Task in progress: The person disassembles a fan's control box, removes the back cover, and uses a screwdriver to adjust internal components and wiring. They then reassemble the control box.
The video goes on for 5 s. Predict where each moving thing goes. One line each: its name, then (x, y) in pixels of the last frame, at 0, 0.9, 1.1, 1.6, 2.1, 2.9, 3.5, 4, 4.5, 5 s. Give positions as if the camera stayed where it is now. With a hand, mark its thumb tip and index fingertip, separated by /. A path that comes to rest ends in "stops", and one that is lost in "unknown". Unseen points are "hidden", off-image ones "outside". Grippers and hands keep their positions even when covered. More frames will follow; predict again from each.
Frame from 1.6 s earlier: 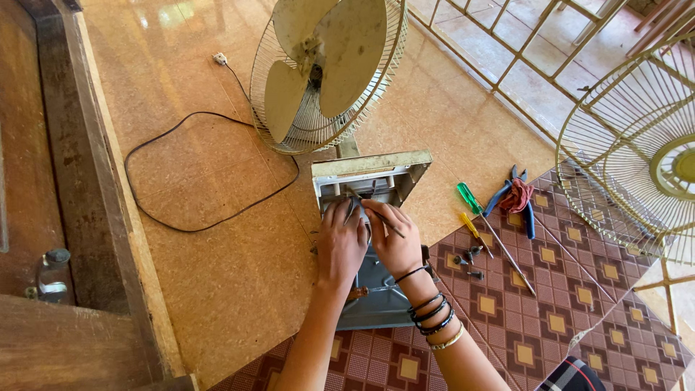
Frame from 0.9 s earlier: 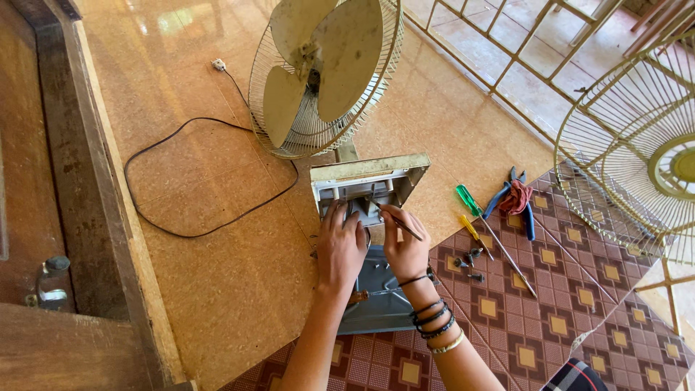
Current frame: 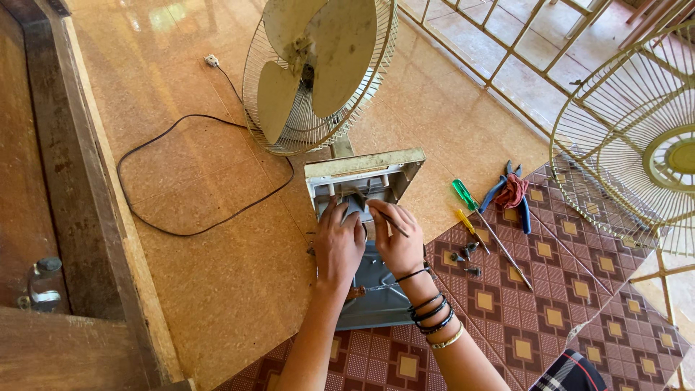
thin dark-handled paintbrush: (386, 218) (392, 221) (391, 217) (406, 220) (412, 216) (409, 229) (400, 233) (395, 232) (408, 231) (404, 233)
left hand: (357, 221)/(354, 214) (364, 224)/(363, 207) (365, 224)/(363, 207) (370, 230)/(366, 203) (371, 229)/(366, 207) (383, 248)/(375, 229) (390, 249)/(374, 225) (380, 246)/(374, 225) (392, 245)/(373, 224) (391, 243)/(372, 222)
right hand: (374, 211)/(371, 203) (383, 216)/(382, 213) (385, 214)/(383, 209) (396, 210)/(394, 203) (404, 206)/(404, 203) (401, 224)/(401, 217) (391, 227)/(389, 219) (388, 230)/(387, 222) (399, 224)/(398, 219) (397, 227)/(398, 222)

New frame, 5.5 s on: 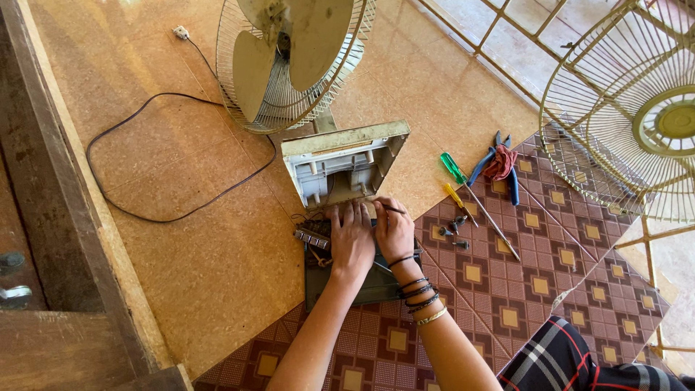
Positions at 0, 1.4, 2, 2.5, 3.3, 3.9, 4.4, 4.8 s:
thin dark-handled paintbrush: (384, 205) (381, 207) (402, 195) (365, 199) (361, 192) (360, 193) (365, 181) (354, 184)
fan switch assembly with wires: (313, 238) (313, 238) (326, 244) (323, 245) (312, 245) stops
left hand: (366, 225)/(360, 203) (365, 229)/(359, 206) (327, 201)/(323, 211) (323, 212)/(309, 212) (312, 209)/(306, 208) stops
right hand: (378, 203)/(376, 201) (369, 204)/(367, 199) (389, 195)/(385, 195) (357, 194)/(356, 189) (354, 187)/(350, 185) (351, 187)/(354, 185) (354, 177)/(356, 174) (350, 184)/(350, 182)

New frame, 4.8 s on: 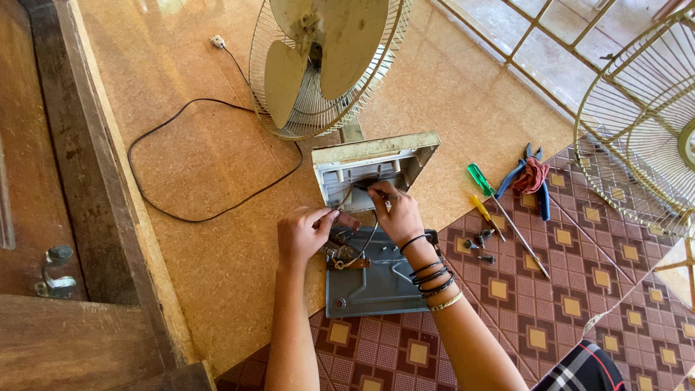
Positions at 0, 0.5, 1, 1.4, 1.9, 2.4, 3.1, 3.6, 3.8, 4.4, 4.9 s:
thin dark-handled paintbrush: (377, 192) (390, 197) (387, 200) (378, 205) (376, 209) (373, 205) (363, 217) (354, 210) (358, 207) (354, 205) (381, 208)
left hand: (334, 211)/(328, 211) (334, 210)/(327, 210) (334, 212)/(328, 212) (334, 211)/(328, 211) (331, 216)/(327, 216) (330, 215)/(326, 215) (329, 220)/(324, 215) (332, 220)/(327, 218) (331, 219)/(327, 217) (332, 214)/(326, 214) (333, 228)/(328, 219)
right hand: (373, 192)/(374, 190) (382, 194)/(383, 194) (379, 198)/(380, 203) (374, 203)/(374, 202) (374, 207)/(372, 207) (369, 203)/(372, 205) (360, 215)/(360, 215) (352, 212)/(353, 213) (356, 210)/(355, 208) (347, 209)/(347, 206) (378, 205)/(380, 212)

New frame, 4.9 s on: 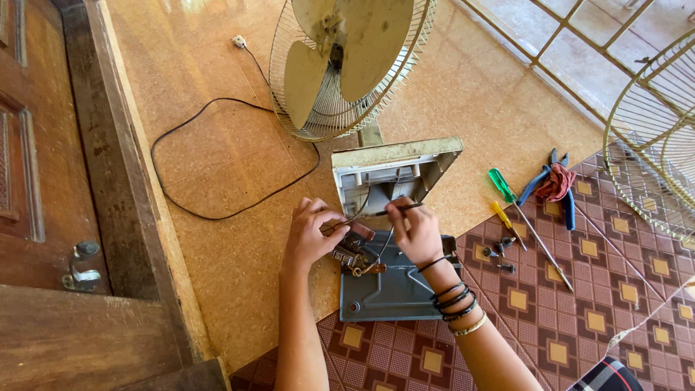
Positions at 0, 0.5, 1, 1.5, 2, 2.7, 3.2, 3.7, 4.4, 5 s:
thin dark-handled paintbrush: (395, 210) (386, 215) (392, 214) (390, 214) (396, 217) (382, 212) (397, 212) (385, 203) (379, 210) (381, 208)
left hand: (346, 228)/(341, 220) (342, 231)/(341, 220) (340, 232)/(340, 221) (341, 231)/(341, 222) (341, 230)/(341, 222) (333, 215)/(332, 206) (342, 210)/(334, 204) (341, 207)/(330, 200) (348, 209)/(343, 207) (352, 217)/(344, 222)
right hand: (392, 206)/(394, 214) (381, 218)/(379, 217) (387, 212)/(384, 218) (386, 213)/(384, 212) (390, 216)/(389, 215) (375, 210)/(373, 212) (392, 209)/(389, 204) (380, 197)/(375, 198) (370, 207)/(369, 205) (374, 205)/(371, 204)

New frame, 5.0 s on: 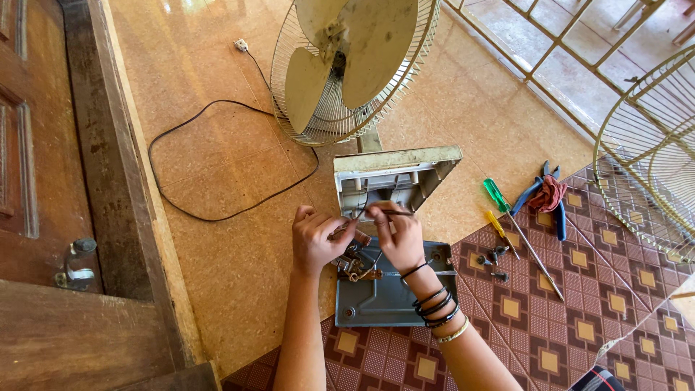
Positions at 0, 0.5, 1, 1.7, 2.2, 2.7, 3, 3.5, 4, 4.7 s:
thin dark-handled paintbrush: (383, 212) (404, 216) (411, 215) (381, 216) (395, 211) (406, 215) (410, 211) (404, 208) (399, 208) (458, 200)
left hand: (353, 220)/(345, 224) (356, 223)/(353, 211) (358, 219)/(345, 224) (352, 214)/(348, 213) (352, 213)/(347, 213) (353, 214)/(348, 213) (353, 215)/(347, 215) (353, 214)/(346, 206) (356, 215)/(352, 211) (394, 220)/(383, 189)
right hand: (377, 208)/(373, 207) (401, 212)/(392, 212) (401, 210)/(396, 202) (373, 216)/(368, 209) (385, 207)/(379, 197) (396, 208)/(386, 206) (397, 204)/(387, 198) (397, 200)/(387, 202) (385, 202)/(382, 195) (451, 191)/(451, 190)

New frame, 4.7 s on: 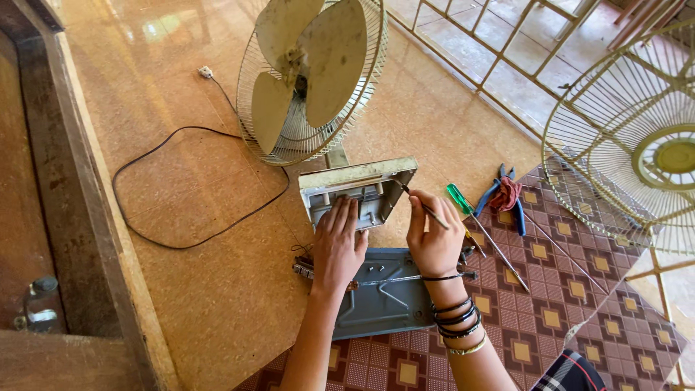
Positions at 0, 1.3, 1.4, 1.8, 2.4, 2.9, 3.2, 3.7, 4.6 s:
thin dark-handled paintbrush: (422, 205) (411, 209) (412, 208) (411, 203) (407, 209) (394, 215) (384, 217) (377, 219) (404, 225)
left hand: (366, 229)/(353, 199) (383, 237)/(374, 210) (385, 237)/(376, 211) (387, 239)/(378, 213) (386, 240)/(376, 212) (382, 238)/(371, 213) (378, 241)/(374, 221) (371, 231)/(359, 211) (394, 250)/(387, 232)
right hand: (415, 197)/(415, 196) (404, 204)/(404, 204) (406, 203)/(406, 203) (404, 201)/(404, 199) (397, 204)/(394, 201) (383, 212)/(381, 205) (376, 215)/(373, 208) (370, 218)/(366, 210) (399, 223)/(397, 218)

